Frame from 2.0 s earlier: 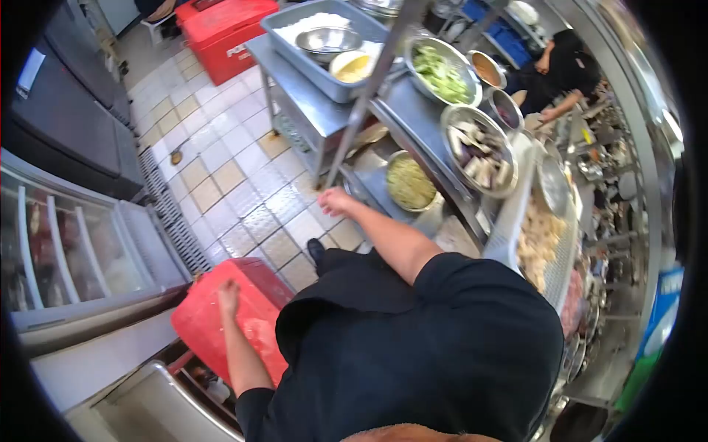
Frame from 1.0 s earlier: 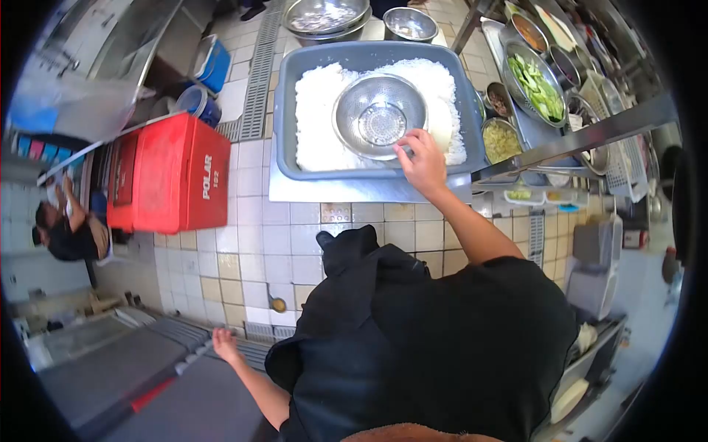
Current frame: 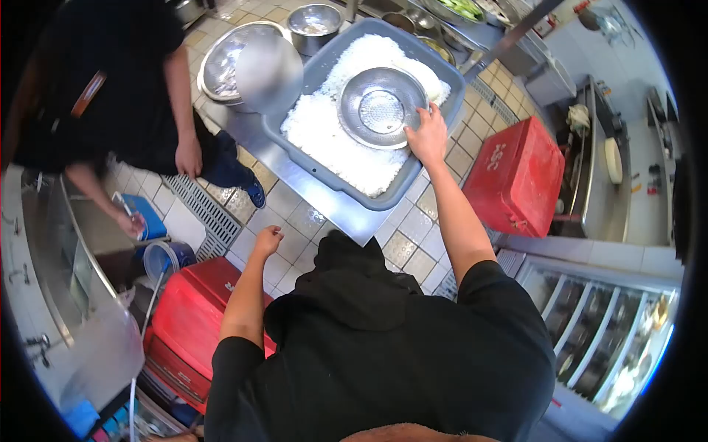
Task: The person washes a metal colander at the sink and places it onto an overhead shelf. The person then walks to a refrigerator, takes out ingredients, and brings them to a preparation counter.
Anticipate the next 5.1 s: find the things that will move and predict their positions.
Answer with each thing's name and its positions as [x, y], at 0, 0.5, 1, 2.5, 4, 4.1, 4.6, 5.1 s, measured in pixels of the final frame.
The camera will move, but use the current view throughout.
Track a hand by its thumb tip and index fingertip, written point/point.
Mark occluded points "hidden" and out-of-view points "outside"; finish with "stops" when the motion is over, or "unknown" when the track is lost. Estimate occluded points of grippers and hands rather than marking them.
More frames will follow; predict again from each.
left hand: [282, 236]/[278, 231] [290, 218]/[289, 214] [238, 209]/[238, 210] [132, 108]/[134, 110] outside outside outside outside
right hand: [410, 128]/[422, 110] [411, 125]/[418, 112] [410, 123]/[415, 110] outside outside outside outside outside

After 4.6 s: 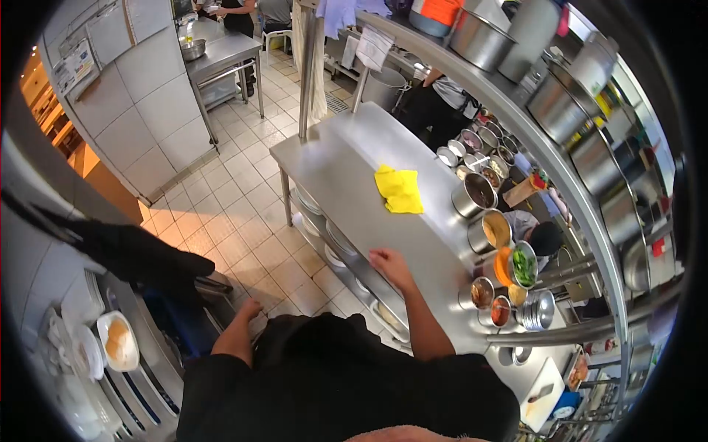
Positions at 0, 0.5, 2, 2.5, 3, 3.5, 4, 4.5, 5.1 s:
perforated steel colander: [193, 49] [193, 49] [192, 48] [215, 46] [252, 89] [267, 151] [314, 208] [401, 235] [428, 198]
yellow cleaning cloth: [399, 189] [399, 189] [399, 189] [399, 189] [399, 189] [399, 189] [399, 189] [395, 186] [330, 165]
long beige towel: [311, 61] [311, 61] [325, 75] [323, 41] [313, 54] stops
left hand: [262, 306]/[260, 306] [233, 187]/[234, 190] [196, 57]/[192, 59] [213, 50]/[215, 53] [231, 88]/[236, 91] [256, 132]/[262, 136] [331, 174]/[332, 186] [377, 194]/[389, 189] [329, 143]/[338, 141]
right hand: [372, 257]/[370, 254] [291, 83]/[298, 73] [302, 76]/[308, 72] [271, 55]/[280, 59] [243, 135]/[251, 142] [234, 164]/[246, 176] [281, 218]/[294, 232] [376, 252]/[385, 261] [414, 213]/[414, 219]

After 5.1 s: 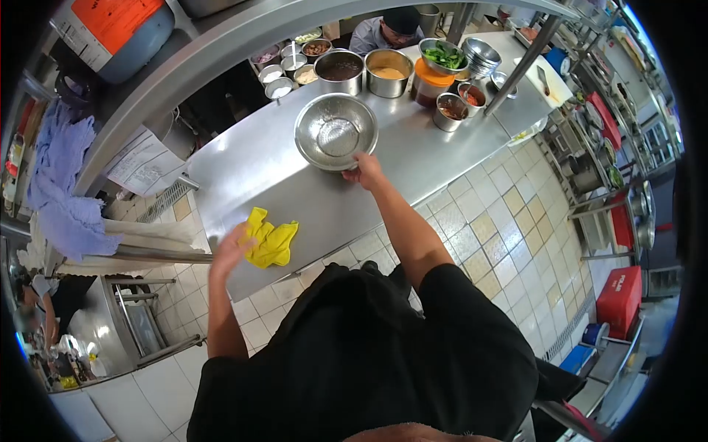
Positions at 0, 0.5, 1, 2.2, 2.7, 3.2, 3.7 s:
left hand: [249, 242]/[245, 228] [112, 159]/[121, 137] [377, 30]/[360, 24] [537, 23]/[534, 21] [543, 129]/[541, 129] [482, 215]/[480, 217] [505, 215]/[500, 218]
right hand: [353, 154]/[356, 154] [410, 198]/[405, 200] [495, 228]/[489, 226] [541, 241]/[536, 241] [528, 256]/[525, 255] [571, 210]/[568, 212] [548, 245]/[546, 245]

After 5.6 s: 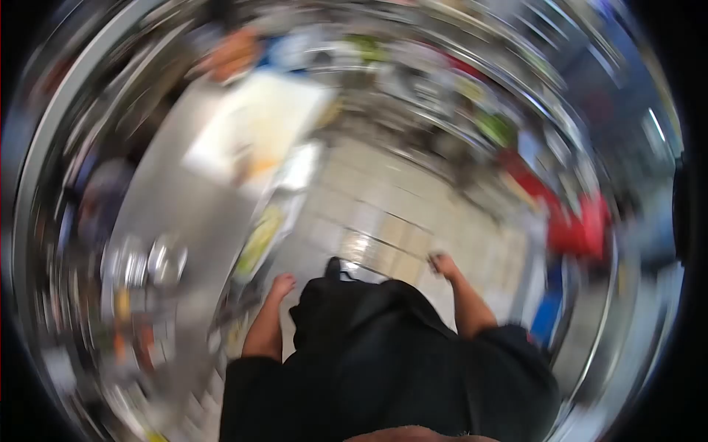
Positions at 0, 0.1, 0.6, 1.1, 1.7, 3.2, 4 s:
left hand: [295, 279]/[296, 280] [307, 253]/[307, 252] [387, 184]/[385, 186] [445, 180]/[441, 182] [564, 208]/[560, 208] [592, 117]/[589, 113] [563, 47]/[558, 42]
right hand: [429, 258]/[428, 262] [455, 251]/[452, 253] [555, 187]/[551, 189] [549, 172]/[546, 172] [578, 263]/[576, 262] [589, 140]/[587, 141] [569, 97]/[569, 100]

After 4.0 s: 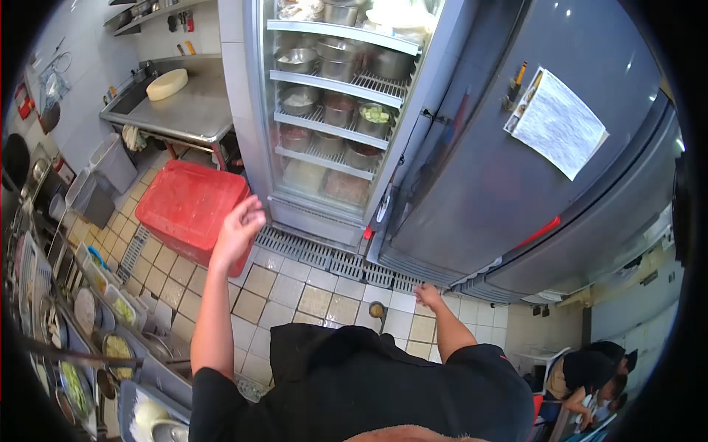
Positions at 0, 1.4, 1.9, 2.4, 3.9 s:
glass refrigerator door: [337, 105] [386, 106] [414, 112] stops
left hand: [262, 220]/[256, 198] [221, 80]/[223, 81] outside outside unknown
right hand: [413, 289]/[416, 295] [287, 252]/[292, 254] [340, 314]/[341, 312] [367, 52]/[367, 54] unknown

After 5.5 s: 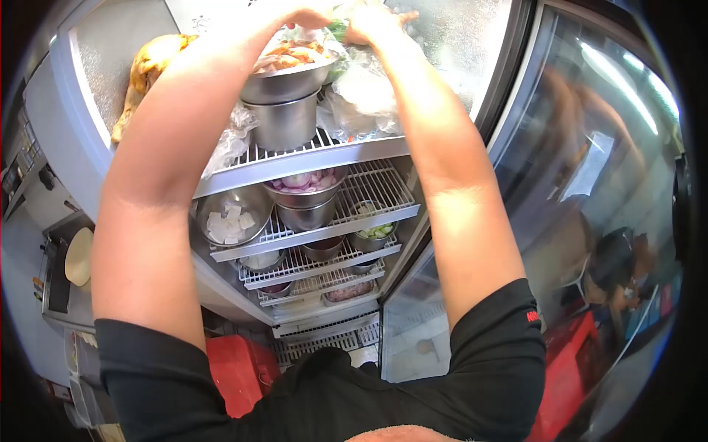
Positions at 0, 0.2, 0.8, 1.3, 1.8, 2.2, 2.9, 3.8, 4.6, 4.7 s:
glass refrigerator door: [570, 210] [570, 210] [570, 210] [570, 210] [570, 210] [570, 210] [570, 210] [570, 210] [410, 317] [377, 320]
plastic bag of green vegetables: [335, 39] [337, 31] [293, 192] [273, 311] [256, 345] [248, 355] [252, 360] [259, 371] outside outside
handful of raw red meat: hidden hidden hidden hidden hidden hidden [333, 239] [338, 240] outside outside

